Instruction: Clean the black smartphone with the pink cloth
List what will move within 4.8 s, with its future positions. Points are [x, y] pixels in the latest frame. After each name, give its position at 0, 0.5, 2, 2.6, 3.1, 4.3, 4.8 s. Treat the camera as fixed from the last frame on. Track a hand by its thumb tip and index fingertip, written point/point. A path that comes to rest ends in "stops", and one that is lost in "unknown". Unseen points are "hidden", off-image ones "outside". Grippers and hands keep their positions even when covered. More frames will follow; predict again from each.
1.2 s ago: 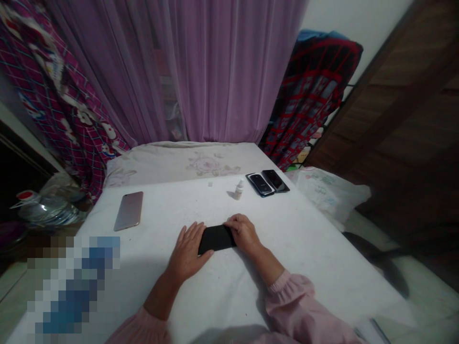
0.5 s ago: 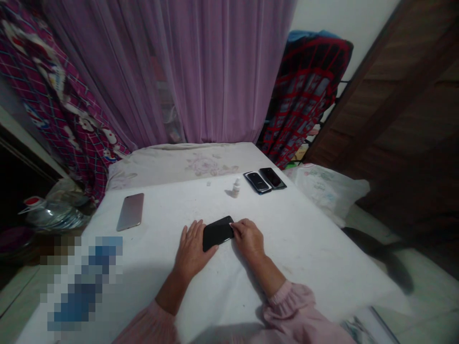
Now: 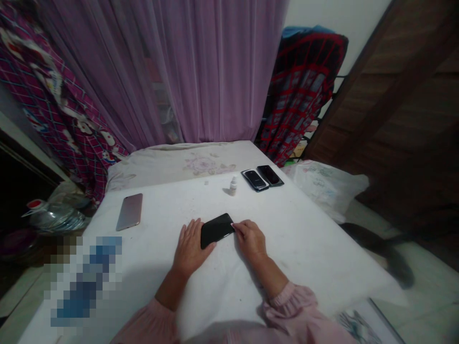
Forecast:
pink cloth: [233, 226] [234, 227] [222, 220] [229, 220] [227, 223] [228, 213] [234, 210]
left hand: [211, 241]/[204, 223] [211, 242]/[204, 222] [210, 244]/[206, 223] [211, 244]/[206, 223] [211, 243]/[206, 223] [205, 244]/[198, 226] [198, 237]/[199, 224]
right hand: [235, 229]/[230, 227] [238, 229]/[232, 227] [223, 221]/[219, 220] [230, 222]/[225, 221] [229, 224]/[224, 224] [232, 213]/[228, 213] [236, 211]/[230, 208]

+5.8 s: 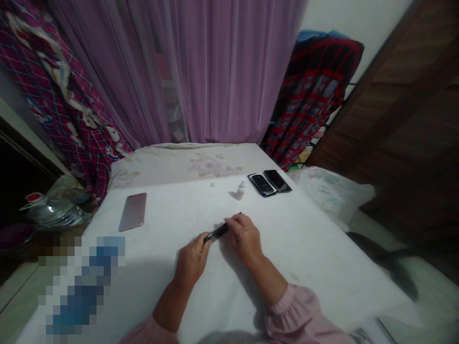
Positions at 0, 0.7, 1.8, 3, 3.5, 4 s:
pink cloth: [227, 221] [238, 213] [236, 222] hidden hidden hidden
left hand: [207, 241]/[211, 235] [208, 241]/[211, 234] [197, 232]/[199, 226] [198, 234]/[201, 226] [190, 247]/[191, 244] [196, 246]/[196, 240]
right hand: [232, 225]/[224, 220] [243, 217]/[234, 212] [235, 220]/[230, 217] [227, 232]/[217, 223] [234, 224]/[228, 218] [234, 228]/[228, 219]

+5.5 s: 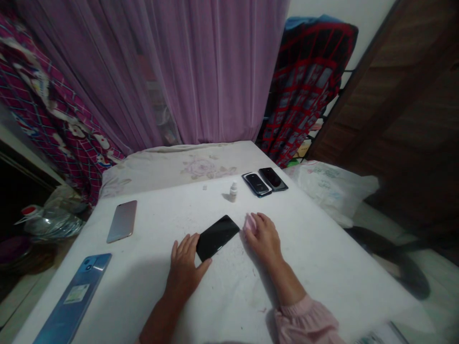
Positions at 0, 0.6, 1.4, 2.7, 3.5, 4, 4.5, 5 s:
black smartphone: [216, 237] [214, 249] stops
pink cloth: [250, 225] [232, 237] [223, 248] [232, 258] [233, 255] [233, 253] [219, 222] [220, 224]
left hand: [203, 256]/[199, 236] [216, 238]/[216, 229] [225, 242]/[221, 243] [214, 264]/[218, 262] [221, 270]/[220, 267] [211, 239]/[214, 239] [201, 210]/[204, 208] [205, 236]/[207, 239]
right hand: [248, 227]/[250, 216] [234, 232]/[232, 227] [227, 245]/[227, 243] [255, 233]/[253, 228] [256, 258]/[248, 254] [250, 236]/[244, 237] [242, 208]/[232, 206] [243, 231]/[233, 229]

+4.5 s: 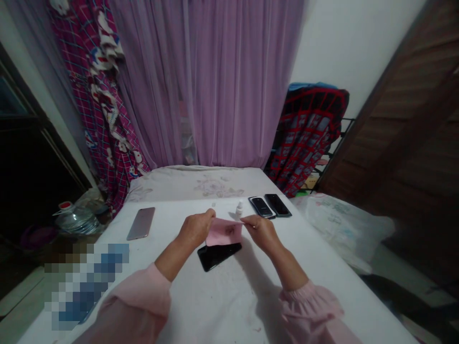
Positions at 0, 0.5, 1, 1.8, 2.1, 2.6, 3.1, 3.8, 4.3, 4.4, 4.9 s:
pink cloth: [224, 232] [225, 236] [225, 232] [235, 259] [233, 258] [231, 261] [227, 247] [238, 243] [237, 248] stops
left hand: [211, 219]/[213, 218] [211, 244]/[213, 248] [207, 223]/[211, 223] [214, 247]/[212, 248] [208, 251]/[206, 250] [206, 253]/[206, 249] [211, 223]/[214, 220] [216, 233]/[223, 234] [231, 231]/[235, 228] [231, 231]/[234, 230] [231, 228]/[231, 230]
right hand: [246, 223]/[238, 220] [245, 247]/[236, 244] [236, 225]/[237, 231] [243, 226]/[239, 228] [254, 238]/[249, 238] [229, 234]/[223, 234] [241, 236]/[235, 231] [258, 260]/[248, 259] [252, 246]/[253, 246] [253, 246]/[253, 246] [257, 247]/[252, 246]

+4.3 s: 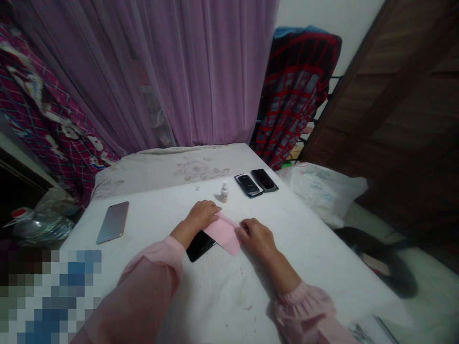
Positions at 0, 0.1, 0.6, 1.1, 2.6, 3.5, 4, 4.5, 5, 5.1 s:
pink cloth: [224, 233] [225, 233] [225, 233] [239, 216] [241, 235] [246, 242] [243, 239] stops
left hand: [217, 216]/[221, 212] [217, 216]/[220, 215] [216, 214]/[217, 215] [217, 220]/[225, 223] [237, 221]/[238, 219] [248, 280]/[245, 251] [236, 248]/[237, 234] [240, 259]/[243, 247] [235, 243]/[235, 244] [233, 238]/[234, 239]
right hand: [240, 229]/[240, 228] [241, 228]/[240, 228] [244, 229]/[240, 228] [264, 221]/[254, 221] [256, 224]/[245, 215] [261, 250]/[255, 251] [253, 237]/[250, 236] [259, 250]/[252, 243] [254, 238]/[250, 239] [252, 234]/[249, 233]

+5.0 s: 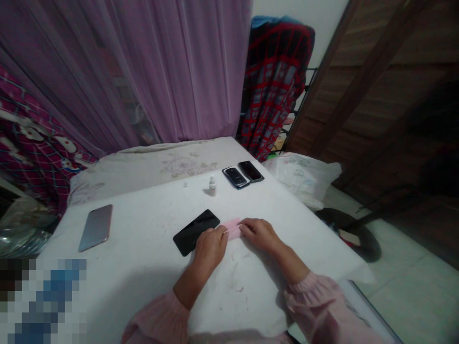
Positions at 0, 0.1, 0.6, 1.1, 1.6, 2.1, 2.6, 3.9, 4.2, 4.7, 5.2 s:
black smartphone: [196, 232] [196, 232] [196, 232] [196, 232] [189, 235] [183, 235] [181, 234] [183, 231] [183, 230] [182, 231] [179, 231]
pink cloth: [232, 228] [232, 229] [229, 229] [225, 235] [210, 218] [202, 227] [204, 225] [202, 215] [199, 219] [194, 225] [203, 216]
left hand: [224, 233]/[225, 235] [223, 229]/[223, 230] [219, 228]/[218, 227] [222, 232]/[220, 232] [176, 233]/[176, 225] [192, 248]/[185, 228] stops
right hand: [242, 227]/[239, 229] [240, 223]/[238, 223] [239, 223]/[239, 222] [228, 231]/[225, 225] [218, 229]/[207, 218] [205, 237]/[195, 229] [205, 229]/[200, 226] [206, 226]/[195, 219] [198, 235]/[187, 227] [196, 236]/[189, 228] [198, 232]/[194, 220]

